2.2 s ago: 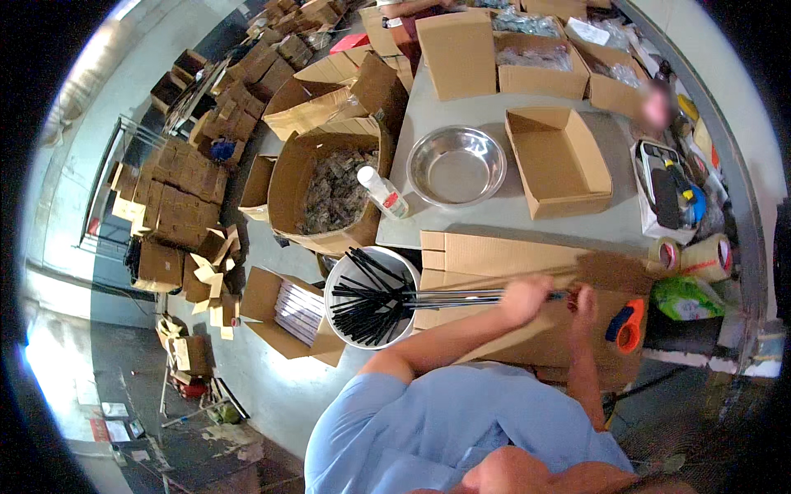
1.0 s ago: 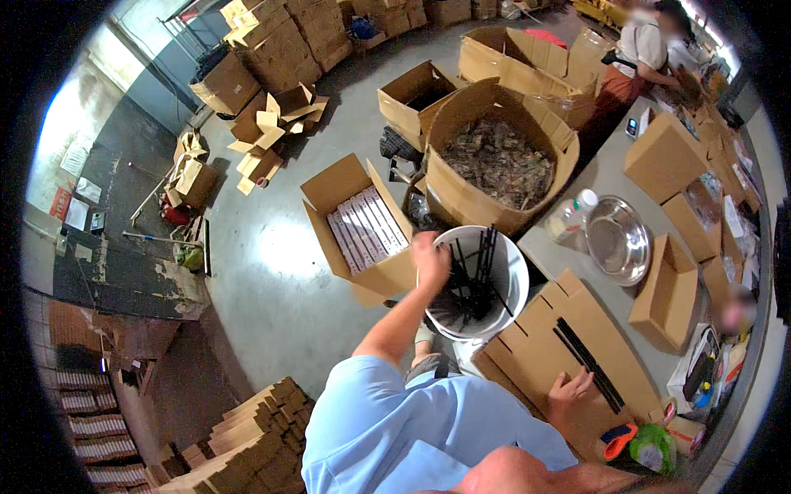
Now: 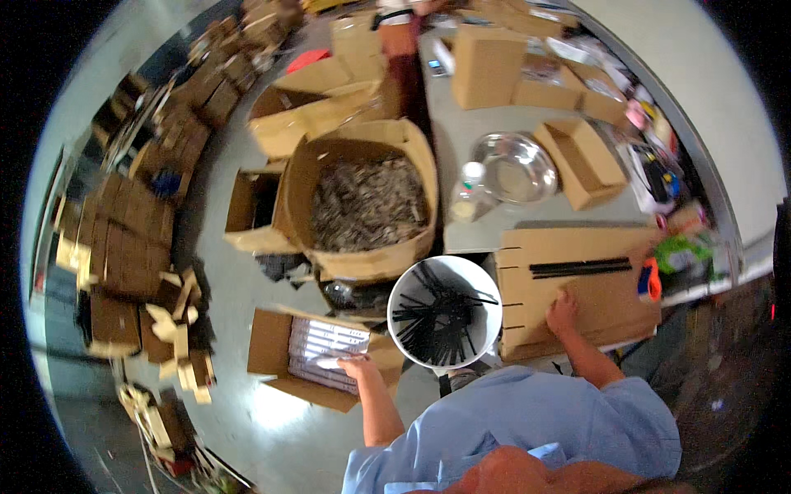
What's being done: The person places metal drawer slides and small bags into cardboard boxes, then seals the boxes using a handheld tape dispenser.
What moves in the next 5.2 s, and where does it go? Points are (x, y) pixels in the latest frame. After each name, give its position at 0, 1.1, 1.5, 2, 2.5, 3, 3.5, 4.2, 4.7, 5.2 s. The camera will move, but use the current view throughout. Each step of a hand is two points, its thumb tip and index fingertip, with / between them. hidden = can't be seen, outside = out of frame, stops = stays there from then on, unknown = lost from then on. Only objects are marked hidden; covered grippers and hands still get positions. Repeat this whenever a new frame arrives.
white metal drawer slides: (339, 362) (556, 265) (549, 267) (559, 266) stops
orange and blue tape dispenser: (649, 280) (649, 280) (649, 280) (650, 244) (624, 201) stops
left hand: (337, 356)/(348, 355) (509, 279)/(496, 257) (502, 282)/(493, 262) (541, 307)/(536, 278) (546, 329)/(557, 301) (551, 298)/(549, 284) (554, 285)/(547, 274) (548, 290)/(544, 287) (550, 294)/(545, 289) (549, 301)/(543, 282)
right hand: (551, 308)/(558, 291) (589, 270)/(601, 252) (599, 273)/(609, 259) (635, 258)/(634, 257) (607, 222)/(606, 210) (600, 305)/(600, 286) (593, 279)/(594, 265) (594, 284)/(600, 277) (593, 287)/(600, 279) (591, 294)/(595, 277)

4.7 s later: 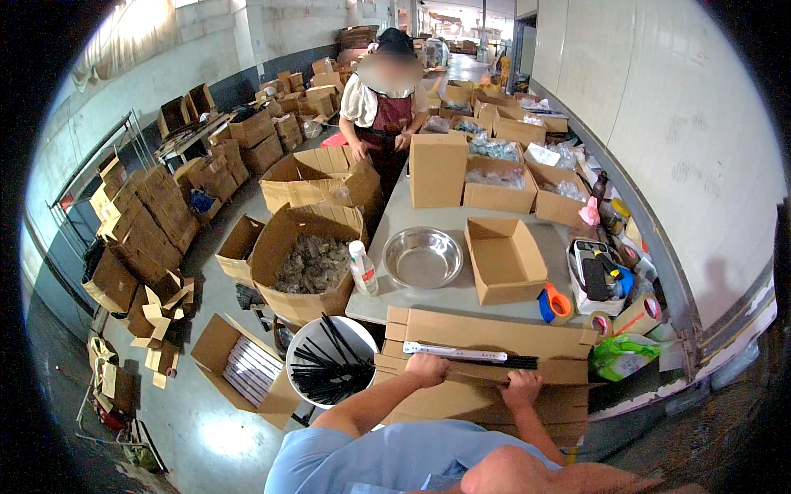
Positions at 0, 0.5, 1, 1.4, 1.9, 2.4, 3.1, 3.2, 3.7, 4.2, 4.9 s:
left hand: (440, 376)/(438, 371) (441, 385)/(442, 367) (445, 383)/(448, 360) (444, 392)/(442, 369) (447, 386)/(441, 363) stops
right hand: (502, 386)/(510, 379) (497, 393)/(509, 377) (523, 394)/(530, 368) (513, 397)/(527, 375) stops

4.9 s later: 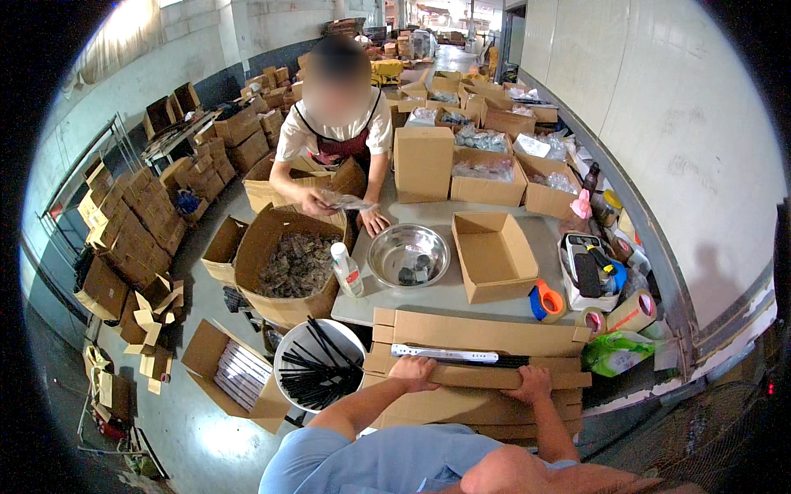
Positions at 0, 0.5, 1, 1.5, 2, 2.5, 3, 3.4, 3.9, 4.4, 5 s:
flat cardboard box blank: (476, 370) (476, 370) (477, 369) (469, 366) (452, 363) (452, 367) (468, 371) (474, 373) (471, 376) stops
small bag of dark parts: (415, 269) (415, 269) (415, 269) (415, 269) (415, 269) (417, 275) (450, 283) (519, 359) (507, 367) stops
clear bag of small metal fittings: hidden (422, 261) (422, 261) (422, 261) (422, 261) (422, 263) (442, 272) (533, 351) (528, 353) (525, 363) (488, 380)
left hand: (438, 387)/(430, 365) (439, 387)/(429, 363) (437, 388)/(428, 366) (438, 386)/(434, 364) (445, 386)/(443, 371) (448, 387)/(444, 371) (442, 386)/(441, 363) (433, 396)/(434, 378) (427, 400)/(429, 382) stops
right hand: (505, 393)/(522, 373) (504, 391)/(521, 371) (506, 394)/(521, 373) (491, 362)/(495, 350) (404, 285)/(420, 266) (421, 275)/(431, 262) (464, 289)/(469, 283) (517, 369)/(527, 368) (503, 385)/(514, 356) (526, 372)/(532, 370) (484, 387)/(480, 384)

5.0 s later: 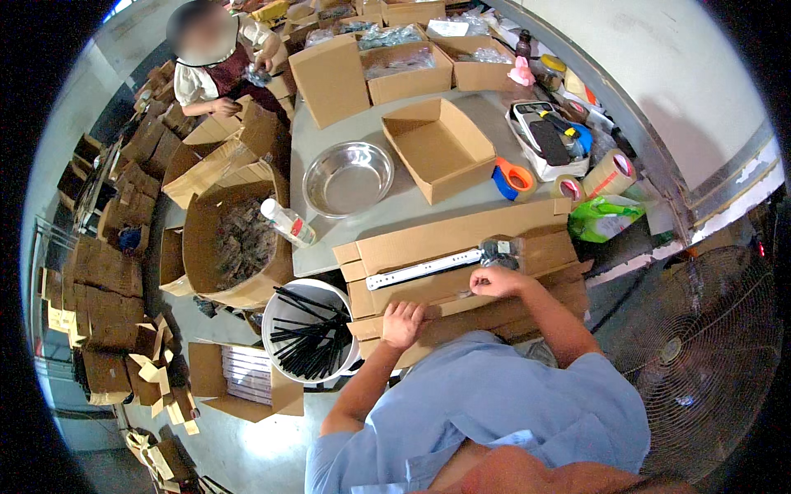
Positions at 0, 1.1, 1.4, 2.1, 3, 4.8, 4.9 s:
clear bag of small metal fittings: (481, 282) (468, 291) stops
small bag of dark parts: hidden (367, 186) (367, 186) (436, 237) (504, 256) (527, 250) (527, 250)
small bag of dark parts: hidden (349, 181) (349, 181) (416, 220) (431, 295) (544, 243) (544, 246)
left hand: (425, 324)/(422, 304) (433, 300)/(425, 291) (388, 203)/(376, 187) (439, 246)/(420, 219) (412, 286)/(438, 281) (424, 328)/(409, 304) (425, 326)/(410, 303)
right hand: (479, 290)/(474, 288) (487, 306)/(488, 296) (489, 310)/(489, 300) (445, 262)/(445, 231) (519, 238)/(532, 228) (551, 228)/(555, 228) (550, 231)/(554, 231)

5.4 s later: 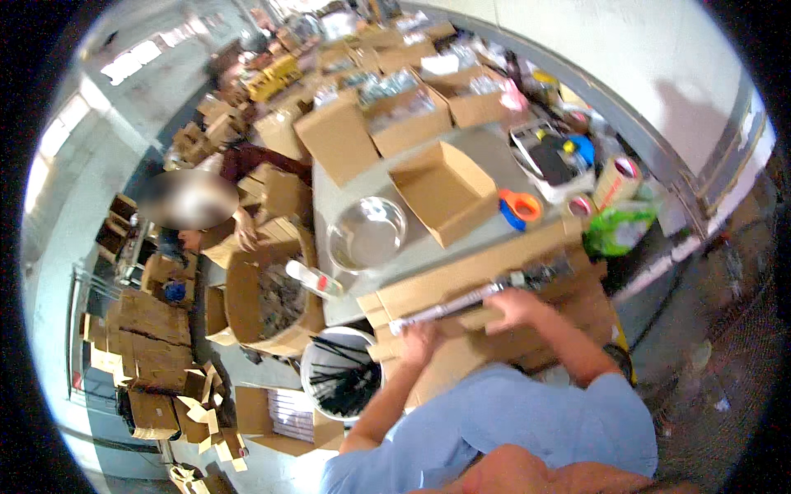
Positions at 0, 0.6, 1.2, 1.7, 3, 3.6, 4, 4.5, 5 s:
bunch of black curved handles: hidden hidden hidden (378, 238) (450, 254) (532, 284) (532, 286) (535, 276) (535, 276)
right hand: (497, 327)/(494, 301) (504, 330)/(491, 315) (491, 339)/(485, 323) (445, 298)/(444, 289) (461, 267)/(461, 268) (549, 281)/(544, 278) (544, 282)/(541, 278) (525, 321)/(516, 292) (515, 326)/(511, 293)

